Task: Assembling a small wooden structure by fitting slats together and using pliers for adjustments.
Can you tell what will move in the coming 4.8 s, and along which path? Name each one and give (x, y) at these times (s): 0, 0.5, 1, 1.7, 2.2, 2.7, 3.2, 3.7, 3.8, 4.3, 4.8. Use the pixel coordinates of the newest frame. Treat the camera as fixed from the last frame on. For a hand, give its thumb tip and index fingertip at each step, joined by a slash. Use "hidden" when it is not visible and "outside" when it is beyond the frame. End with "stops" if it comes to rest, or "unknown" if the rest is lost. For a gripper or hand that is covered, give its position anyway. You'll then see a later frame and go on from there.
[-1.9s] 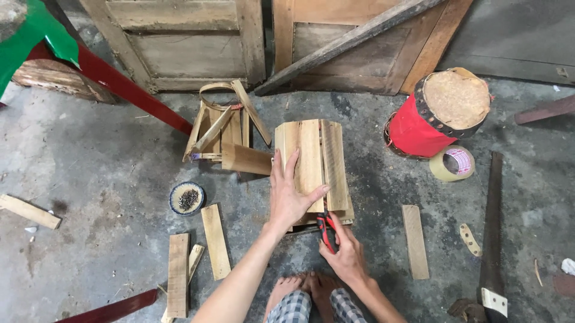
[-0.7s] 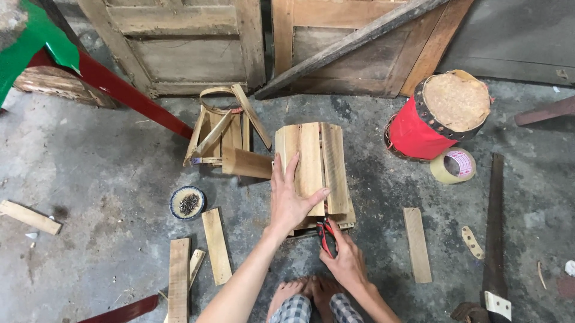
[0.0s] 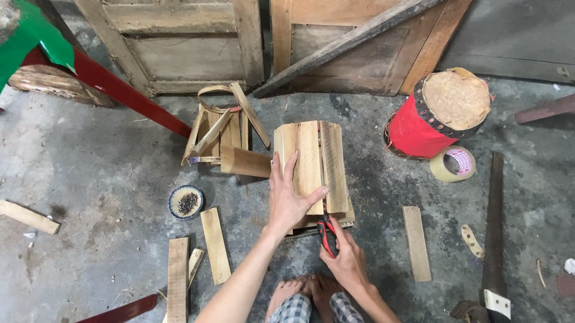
wooden slat cylinder: (310, 168) (310, 166) (309, 167) (310, 168) (307, 173) (305, 173) (314, 183) (317, 189) (317, 189) (302, 196) (288, 199)
red-handled pliers: (327, 233) (329, 232) (323, 233) (377, 303) (380, 294) stops
left hand: (330, 191)/(295, 152) (330, 191)/(294, 152) (329, 190)/(294, 151) (313, 181)/(271, 148) (287, 172)/(277, 167) (279, 172)/(274, 168) (284, 181)/(280, 168) (271, 169)/(284, 163) (267, 163)/(285, 166) (280, 179)/(284, 173) (287, 177)/(290, 175)
right hand: (327, 251)/(333, 217) (323, 250)/(334, 217) (321, 250)/(329, 216) (374, 314)/(376, 283) (349, 169)/(333, 178) (339, 163)/(324, 171) (356, 171)/(335, 178) (364, 175)/(341, 175) (363, 175)/(341, 176) (356, 182)/(337, 177) (346, 185)/(326, 180)

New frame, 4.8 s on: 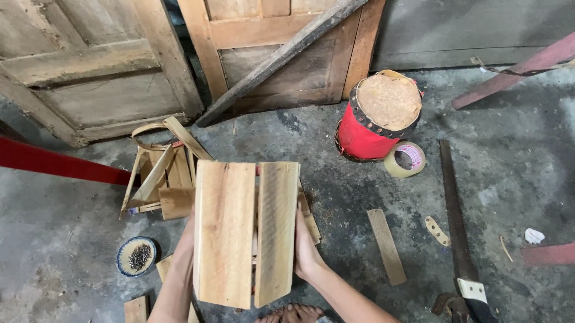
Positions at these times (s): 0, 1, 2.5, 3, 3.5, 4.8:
wooden slat cylinder: (245, 231) (279, 194) (273, 225) (274, 233) (267, 231) (270, 217)
left hand: (242, 207)/(248, 202) (250, 194)/(255, 195) (231, 212)/(243, 216) (235, 221)/(246, 202) (225, 214)/(221, 194) (241, 251)/(240, 249)
right hand: (298, 208)/(282, 203) (291, 193)/(282, 192) (304, 239)/(286, 235) (343, 216)/(346, 202) (290, 199)/(289, 182) (295, 154)/(281, 168)

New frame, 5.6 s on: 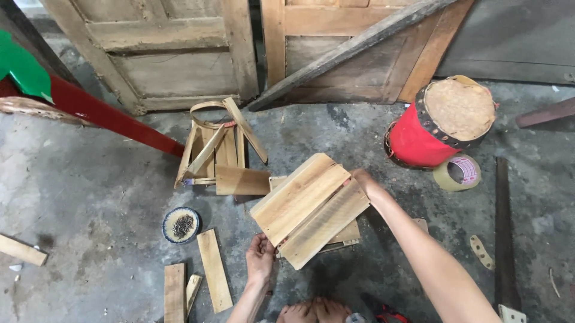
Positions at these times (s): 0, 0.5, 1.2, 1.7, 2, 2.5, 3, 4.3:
wooden slat cylinder: (309, 210) (313, 217) (334, 218) (309, 217) (309, 210) (307, 210) (311, 209) (319, 198)
left hand: (272, 243)/(271, 235) (271, 246)/(272, 238) (278, 203)/(277, 201) (276, 174)/(282, 172) (279, 166)/(284, 163) (282, 161)/(284, 161) (283, 133)/(291, 162) (340, 203)/(321, 156)
right hand: (347, 182)/(343, 185) (353, 194)/(351, 196) (358, 236)/(353, 237) (328, 256)/(327, 258) (325, 257)/(321, 255) (322, 262)/(318, 252) (324, 257)/(321, 248) (326, 259)/(326, 253)

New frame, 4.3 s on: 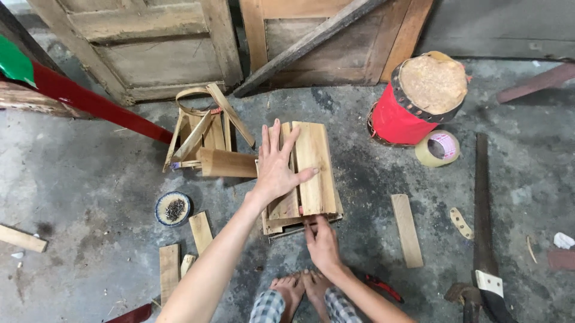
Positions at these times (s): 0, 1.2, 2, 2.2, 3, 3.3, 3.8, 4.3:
red-handled pliers: (382, 286) (382, 286) (382, 286) (382, 286) (382, 286) (372, 289) (330, 246) (311, 236)
left hand: (317, 173)/(298, 129) (294, 221)/(289, 228) (289, 223)/(290, 226) (289, 222)/(290, 225) (288, 228)/(288, 219) (291, 229)/(290, 220) (290, 228)/(288, 223) (294, 227)/(287, 214)
right hand: (308, 228)/(309, 223) (299, 216)/(307, 218) (299, 217)/(304, 219) (313, 227)/(305, 218) (370, 316)/(385, 287) (378, 311)/(386, 281) (330, 274)/(342, 239) (312, 252)/(316, 216)

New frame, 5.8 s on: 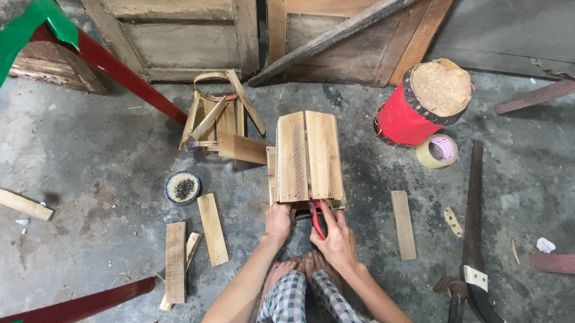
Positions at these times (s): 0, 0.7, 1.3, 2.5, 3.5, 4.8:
red-handled pliers: (317, 217) (319, 218) (316, 218) (319, 216) (318, 216) (395, 299)
left hand: (290, 210)/(291, 208) (291, 211)/(290, 213) (291, 213)/(290, 214) (292, 213)/(289, 216) (293, 213)/(289, 217) (265, 184)/(255, 179)
right hand: (316, 233)/(324, 200) (319, 233)/(318, 197) (318, 233)/(319, 200) (319, 230)/(324, 200) (317, 230)/(322, 200) (363, 164)/(358, 165)

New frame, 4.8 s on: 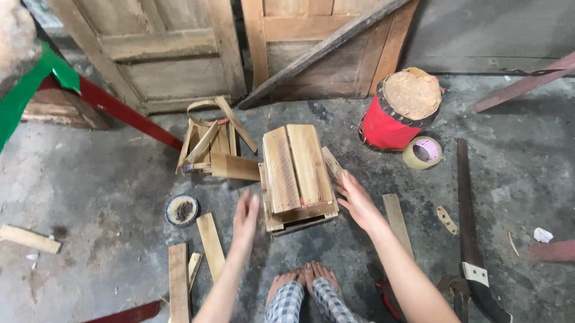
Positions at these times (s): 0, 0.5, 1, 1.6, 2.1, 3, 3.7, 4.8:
wooden slat cylinder: (296, 169) (296, 171) (304, 180) (299, 198) (301, 200) (295, 207) (294, 170) (294, 182)
left hand: (256, 195)/(248, 192) (276, 166)/(265, 171) (272, 161)/(278, 179) (267, 171)/(277, 202) (269, 171)/(279, 204) (263, 179)/(274, 211) (280, 169)/(260, 167) (277, 185)/(264, 179)
right hand: (344, 168)/(343, 170) (315, 159)/(320, 159) (319, 157)/(322, 169) (314, 160)/(328, 185) (322, 161)/(330, 193) (318, 169)/(329, 191) (323, 172)/(318, 175) (311, 170)/(320, 166)

